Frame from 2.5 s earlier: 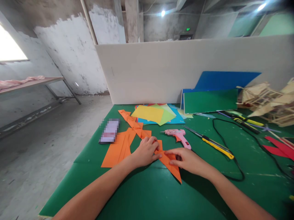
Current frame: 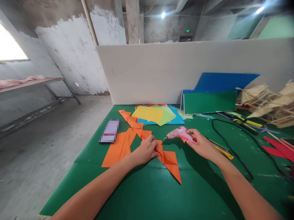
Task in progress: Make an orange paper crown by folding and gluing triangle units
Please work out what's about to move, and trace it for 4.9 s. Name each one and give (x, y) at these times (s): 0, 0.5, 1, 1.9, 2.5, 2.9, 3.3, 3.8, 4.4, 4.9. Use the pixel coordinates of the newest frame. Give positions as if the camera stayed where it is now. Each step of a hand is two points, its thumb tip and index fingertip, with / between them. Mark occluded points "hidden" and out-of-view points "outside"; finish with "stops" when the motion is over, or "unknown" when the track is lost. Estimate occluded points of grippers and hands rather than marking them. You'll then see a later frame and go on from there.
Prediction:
pink hot glue gun: (180, 133) (177, 141) (176, 140) (175, 141) (174, 146) (178, 139) (198, 122) (211, 127) (207, 129) (206, 130)
right hand: (187, 140)/(186, 134) (186, 146)/(184, 145) (181, 148)/(184, 145) (185, 146)/(182, 143) (177, 155)/(182, 147) (183, 142)/(186, 145) (201, 131)/(205, 124) (217, 132)/(218, 130) (195, 132)/(190, 129) (182, 137)/(178, 136)

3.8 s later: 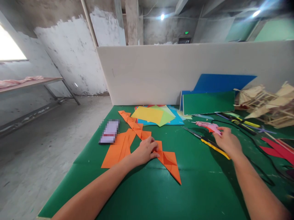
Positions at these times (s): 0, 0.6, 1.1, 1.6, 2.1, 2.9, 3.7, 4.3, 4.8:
right hand: (216, 132)/(217, 130) (194, 133)/(189, 129) (181, 137)/(178, 136) (178, 141)/(171, 139) (171, 138)/(166, 135) (172, 136)/(166, 135) (180, 142)/(176, 133) (189, 157)/(185, 155) (167, 161)/(163, 162)

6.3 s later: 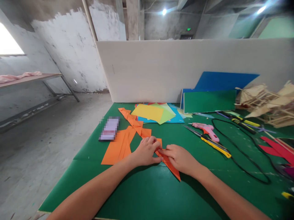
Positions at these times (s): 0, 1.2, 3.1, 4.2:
orange folded paper triangle chain: (145, 133) (145, 133) (150, 131) (153, 129)
right hand: (167, 155)/(157, 152) (168, 154)/(157, 151) (178, 150)/(177, 143) (185, 131)/(185, 128)

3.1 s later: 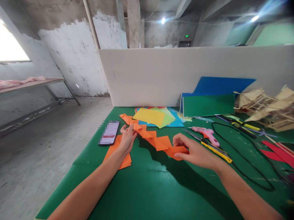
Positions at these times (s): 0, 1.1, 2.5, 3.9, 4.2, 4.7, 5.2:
orange folded paper triangle chain: (149, 136) (153, 134) (154, 133) (165, 150) (161, 139) (164, 158) (163, 160)
right hand: (178, 155)/(177, 148) (185, 136)/(185, 132) (188, 135)/(207, 122) (200, 132)/(194, 135) (196, 133)/(192, 135) (187, 136)/(182, 134) (186, 138)/(182, 139)

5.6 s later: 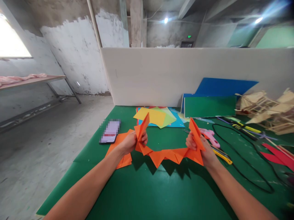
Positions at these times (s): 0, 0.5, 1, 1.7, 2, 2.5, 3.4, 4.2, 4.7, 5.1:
left hand: (145, 135)/(143, 137) (149, 138)/(147, 143) (130, 124)/(142, 129) (141, 129)/(144, 132) (145, 130)/(147, 135) (145, 145)/(151, 148) unknown
right hand: (195, 135)/(191, 135) (178, 146)/(176, 151) (182, 143)/(181, 148) (188, 135)/(187, 140) (191, 135)/(191, 138) (194, 136)/(192, 142) (176, 145)/(177, 153) (170, 158)/(170, 160) (169, 155)/(174, 153) (168, 154)/(169, 154)

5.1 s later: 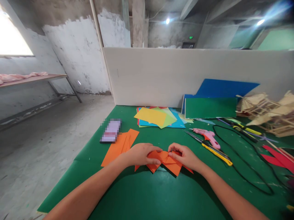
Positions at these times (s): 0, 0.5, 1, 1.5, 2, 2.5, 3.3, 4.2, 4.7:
pink hot glue gun: (208, 134) (208, 134) (208, 134) (208, 134) (208, 134) (208, 134) hidden (177, 142) (174, 146)
left hand: (161, 162)/(162, 152) (162, 163)/(161, 152) (161, 162)/(163, 153) (163, 162)/(162, 157) (160, 157)/(163, 157) (162, 161)/(163, 163) (159, 156)/(162, 157) stops
right hand: (169, 154)/(170, 154) (169, 151)/(168, 153) (169, 151)/(167, 152) (169, 152)/(166, 154) (168, 152)/(164, 154) (171, 148)/(167, 149) unknown

